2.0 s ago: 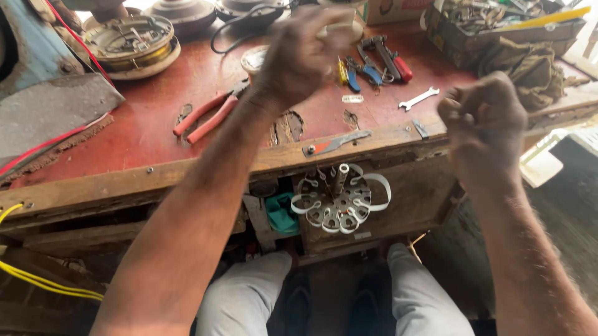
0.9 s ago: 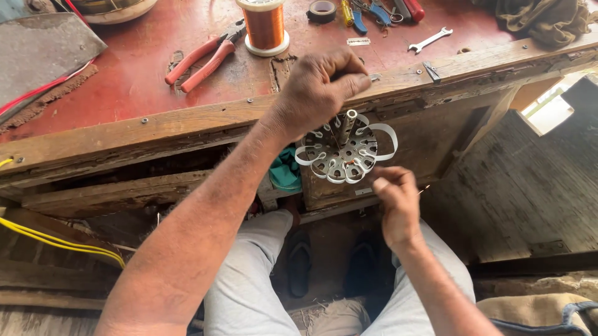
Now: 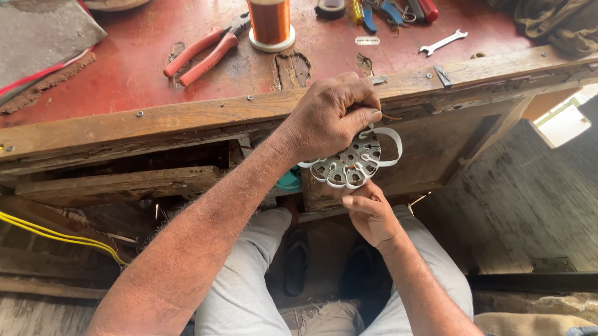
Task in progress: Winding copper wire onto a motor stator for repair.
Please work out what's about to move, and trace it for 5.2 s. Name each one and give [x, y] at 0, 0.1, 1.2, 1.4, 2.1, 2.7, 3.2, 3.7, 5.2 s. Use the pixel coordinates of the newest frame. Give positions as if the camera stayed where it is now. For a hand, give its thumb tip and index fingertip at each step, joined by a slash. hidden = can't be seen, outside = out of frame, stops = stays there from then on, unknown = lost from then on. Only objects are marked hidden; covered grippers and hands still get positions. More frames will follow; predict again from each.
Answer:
thin copper wire: [376, 126] [375, 127] [377, 147] [380, 157] [374, 168] [370, 167] [363, 172] [360, 169] [368, 168]
left hand: [377, 115]/[372, 113] [376, 113]/[370, 111] [381, 124]/[373, 118] [376, 144]/[368, 137] [362, 164]/[362, 157] [361, 150]/[357, 146] [373, 150]/[367, 145] [352, 148]/[352, 149] [361, 152]/[353, 148]
right hand: [345, 198]/[344, 171] [349, 197]/[345, 186] [362, 172]/[354, 158] [362, 188]/[359, 165] [361, 168]/[355, 170] [390, 180]/[383, 183] [353, 189]/[346, 187] [347, 174]/[346, 180] [379, 174]/[379, 180]

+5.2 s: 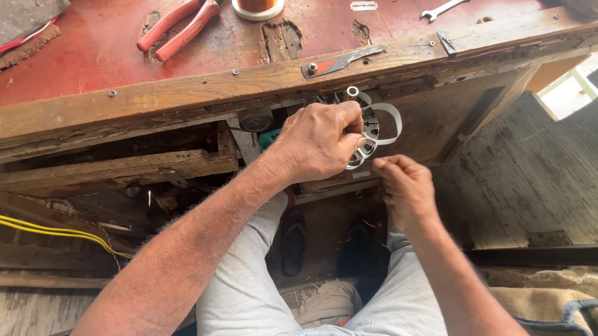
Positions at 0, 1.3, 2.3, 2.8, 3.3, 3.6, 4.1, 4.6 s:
thin copper wire: [368, 155] [356, 172] [354, 179] [357, 177] [357, 157] [353, 191] [357, 164] [356, 158]
left hand: [361, 138]/[352, 134] [341, 159]/[344, 158] [351, 170]/[341, 183] [370, 167]/[380, 171] [336, 157]/[332, 159] [358, 173]/[355, 173] [331, 159]/[320, 170] [347, 154]/[339, 161]
right hand: [379, 160]/[379, 167] [377, 176]/[371, 173] [370, 184]/[363, 180] [357, 184]/[353, 190] [374, 174]/[366, 169] [360, 191]/[353, 194] [374, 180]/[368, 176] [356, 160]/[351, 166]

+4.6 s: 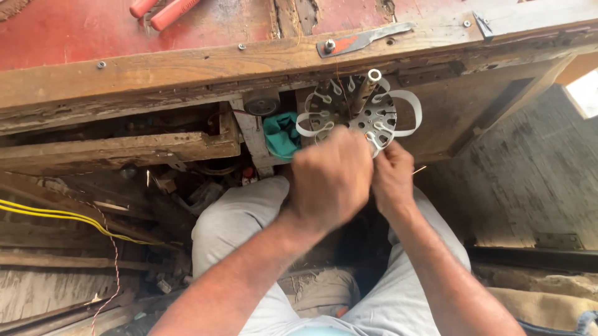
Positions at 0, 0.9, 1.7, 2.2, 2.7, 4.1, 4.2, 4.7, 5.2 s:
thin copper wire: [366, 149] [368, 157] [366, 148] [368, 145] [363, 164] [368, 146] [367, 143] [363, 144] [371, 173]
left hand: [359, 146]/[349, 152] [371, 170]/[358, 180] [363, 153]/[353, 158] [353, 167]/[350, 171] [363, 170]/[356, 179] [368, 127]/[359, 132] [360, 132]/[353, 137] [337, 145]/[333, 138] [378, 163]/[378, 174]
right hand: [364, 151]/[358, 156] [374, 153]/[368, 157] [368, 150]/[360, 152] [385, 165]/[375, 160] [369, 170]/[365, 168] [363, 161]/[359, 172] [363, 144]/[358, 150] [382, 161]/[372, 153] [377, 196]/[371, 194]

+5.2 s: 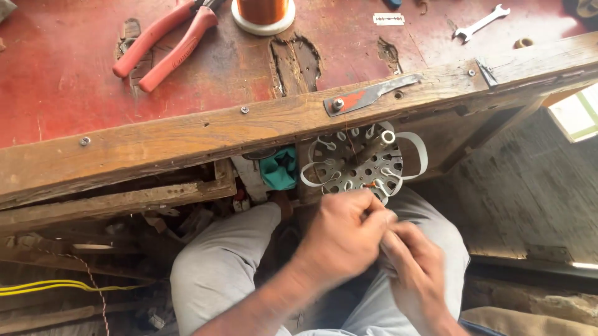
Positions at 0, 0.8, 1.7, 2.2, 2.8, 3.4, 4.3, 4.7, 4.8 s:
thin copper wire: [385, 219] [369, 200] [383, 195] [380, 190] [384, 233] [366, 207] [369, 201] [379, 224] [376, 197]
left hand: [396, 217]/[395, 224] [343, 194]/[341, 185] [368, 220]/[370, 219] [379, 203]/[372, 219] [388, 234]/[394, 243] [367, 203]/[355, 210] [352, 194]/[338, 201] [380, 220]/[384, 224] [382, 189]/[369, 196]
right hand: [390, 239]/[383, 236] [387, 217]/[380, 210] [404, 210]/[392, 199] [369, 187]/[365, 186] [393, 232]/[384, 226] [375, 217]/[369, 214] [376, 221]/[370, 219] [387, 226]/[379, 223] [364, 208]/[358, 209]

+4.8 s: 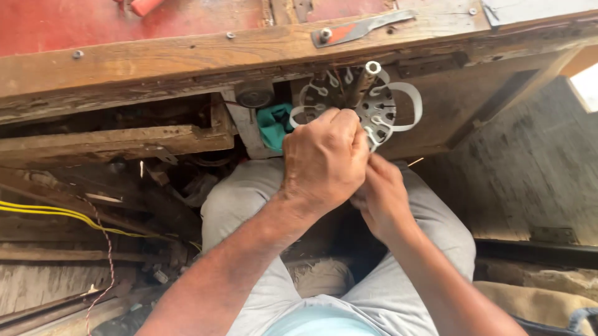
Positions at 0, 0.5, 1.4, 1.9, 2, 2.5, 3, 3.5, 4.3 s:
thin copper wire: [366, 149] [370, 142] [370, 134] [366, 147] [365, 147] [364, 149] stops
left hand: [368, 133]/[354, 141] [350, 152]/[339, 154] [362, 131]/[351, 117] [277, 133]/[263, 136] [286, 125]/[260, 118] [265, 120]/[267, 123] [288, 85]/[258, 93] [260, 99]/[242, 100] [265, 58]/[259, 70]
right hand: [357, 166]/[351, 168] [384, 154]/[377, 153] [380, 137]/[376, 137] [377, 146]/[375, 149] [376, 149]/[373, 152] [370, 156]/[370, 154] [376, 158]/[375, 158] [371, 158]/[373, 157] [373, 166]/[376, 159]

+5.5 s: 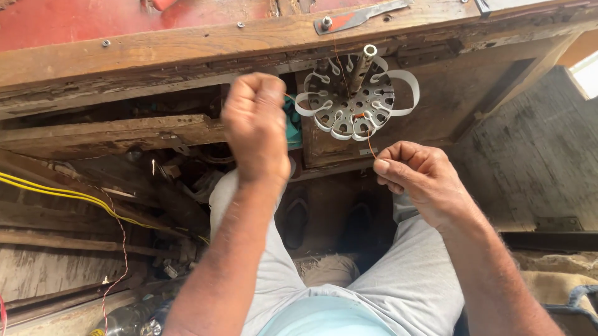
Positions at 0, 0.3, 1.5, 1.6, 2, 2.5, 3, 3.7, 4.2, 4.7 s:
thin copper wire: [370, 147] [351, 146] [387, 126] [386, 125] [386, 122] [394, 112] [394, 113] [401, 102] [394, 109] [394, 107]
left hand: [287, 85]/[287, 91] [314, 110]/[315, 111] [376, 128]/[374, 125] [381, 136]/[380, 124] [374, 120]/[372, 121] [387, 111]/[387, 113] [390, 116]/[390, 114] [387, 111]/[386, 113] stops
right hand: [379, 160]/[380, 166] [392, 139]/[389, 137] [402, 127]/[397, 132] [398, 128]/[395, 134] [403, 124]/[394, 125] [403, 120]/[405, 115] [402, 120]/[409, 116] [422, 106]/[418, 109] [408, 116]/[422, 101] [407, 109]/[432, 103]

